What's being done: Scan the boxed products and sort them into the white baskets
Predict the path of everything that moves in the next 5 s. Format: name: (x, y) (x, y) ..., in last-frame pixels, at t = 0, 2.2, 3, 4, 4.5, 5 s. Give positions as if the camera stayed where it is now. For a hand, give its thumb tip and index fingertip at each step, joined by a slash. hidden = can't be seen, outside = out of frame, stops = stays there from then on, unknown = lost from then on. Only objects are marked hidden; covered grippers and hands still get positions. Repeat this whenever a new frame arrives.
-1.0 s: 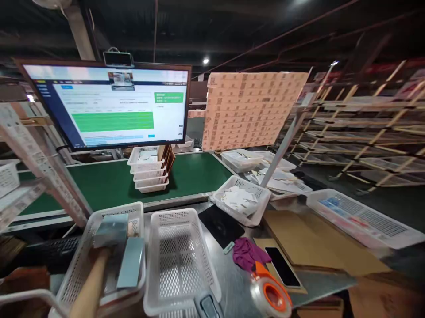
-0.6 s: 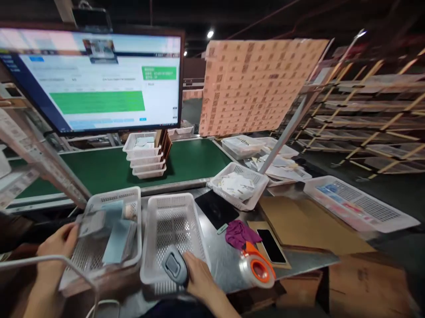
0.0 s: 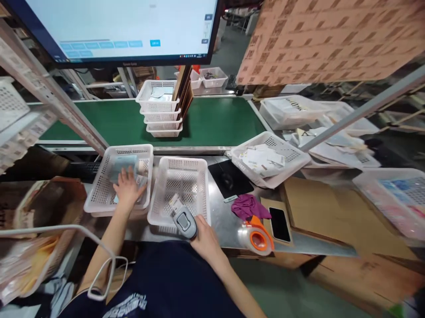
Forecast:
grey handheld barcode scanner: (184, 222) (204, 190) (204, 204) (185, 208) (199, 211) (177, 212)
light blue box in clear wrap: (124, 164) (177, 175) stops
small clear plastic product box: hidden (129, 175) (132, 183) (178, 188) (180, 194) (180, 194)
left hand: (144, 184)/(132, 169) (166, 218)/(172, 190) (131, 184)/(132, 186) (176, 189)/(183, 186) (130, 193)/(132, 188) (131, 191)/(131, 187)
right hand: (193, 234)/(189, 228) (201, 197)/(203, 193) (199, 211)/(203, 204) (200, 221)/(194, 212) (198, 219)/(199, 213) (184, 222)/(179, 214)

